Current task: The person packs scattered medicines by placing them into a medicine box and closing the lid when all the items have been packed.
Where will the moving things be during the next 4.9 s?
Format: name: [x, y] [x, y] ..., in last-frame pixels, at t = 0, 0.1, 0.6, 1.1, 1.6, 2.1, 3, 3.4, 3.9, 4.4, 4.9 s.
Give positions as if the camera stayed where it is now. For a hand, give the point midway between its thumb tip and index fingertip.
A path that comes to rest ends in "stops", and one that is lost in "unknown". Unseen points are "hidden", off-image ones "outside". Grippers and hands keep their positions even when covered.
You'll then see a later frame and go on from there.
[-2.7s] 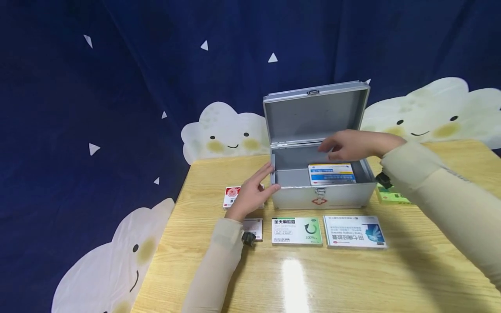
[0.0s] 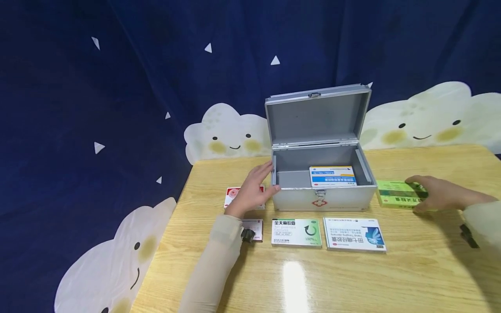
yellow-green medicine carton: [406, 193] [406, 193] [404, 193] [403, 193] [405, 191] [412, 183] [404, 169] [400, 164] [392, 159] [372, 151] [350, 154]
right hand: [412, 196] [413, 196] [412, 196] [414, 196] [416, 193] [424, 186] [418, 174] [412, 167] [403, 164] [383, 156] [363, 156]

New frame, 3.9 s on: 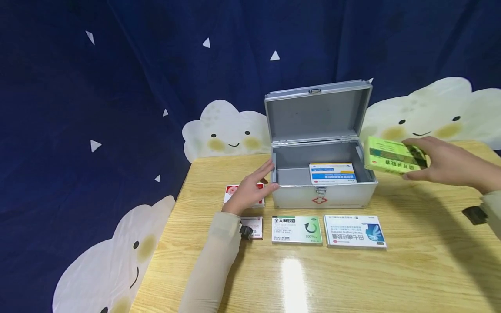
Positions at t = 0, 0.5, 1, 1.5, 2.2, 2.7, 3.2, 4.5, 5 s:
yellow-green medicine carton: [395, 156] [376, 148] [354, 150] [343, 153] [337, 150] [336, 152] [333, 159] [336, 164] [335, 166]
right hand: [404, 161] [384, 153] [364, 153] [354, 155] [345, 151] [345, 154] [341, 160] [347, 165] [345, 166]

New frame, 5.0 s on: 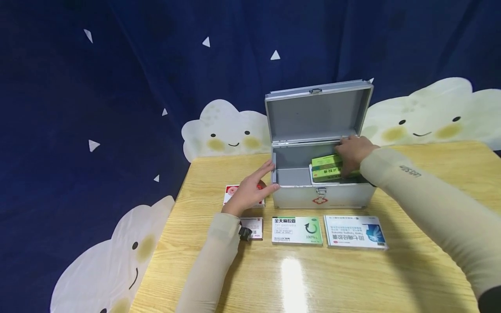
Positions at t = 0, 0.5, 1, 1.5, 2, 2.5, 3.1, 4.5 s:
right hand: [345, 166] [344, 165] [345, 163] [350, 162] [348, 159] [361, 157] [397, 156] [383, 217]

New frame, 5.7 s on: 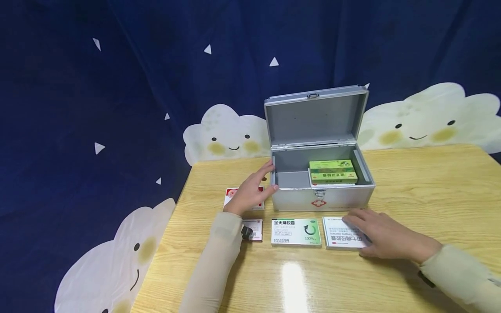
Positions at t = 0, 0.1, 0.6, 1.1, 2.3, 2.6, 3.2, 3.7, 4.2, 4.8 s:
white medicine carton with blue flower graphic: [354, 233] [354, 233] [353, 233] [353, 231] [359, 235] [362, 236] [366, 228] [365, 221] [362, 216] [355, 203]
right hand: [351, 234] [351, 234] [347, 234] [346, 232] [355, 236] [357, 237] [362, 230] [364, 224] [360, 218] [354, 207]

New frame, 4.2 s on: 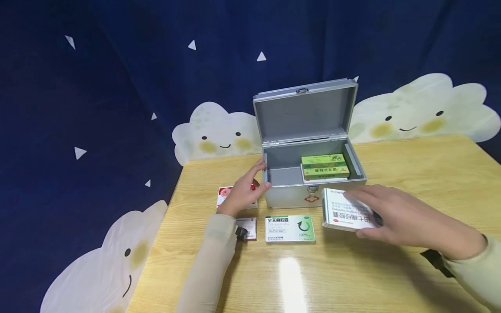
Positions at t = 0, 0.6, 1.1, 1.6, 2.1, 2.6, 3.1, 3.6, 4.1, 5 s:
white medicine carton with blue flower graphic: [355, 211] [347, 199] [342, 192] [339, 183] [334, 167] [330, 161] [328, 157] [323, 153] [324, 158] [328, 156]
right hand: [353, 213] [346, 203] [342, 195] [339, 185] [332, 169] [327, 161] [323, 157] [316, 155] stops

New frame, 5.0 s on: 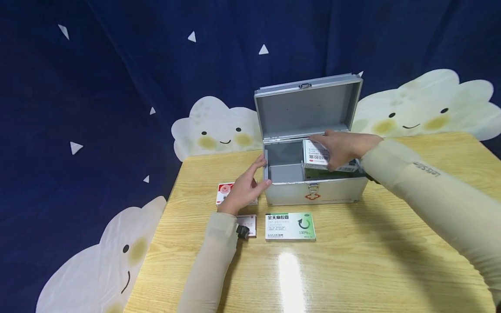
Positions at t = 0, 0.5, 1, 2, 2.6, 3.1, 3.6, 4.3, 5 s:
right hand: [320, 153] [320, 154] [319, 153] [324, 159] [325, 160] [332, 160] [330, 161] [330, 162] [326, 155]

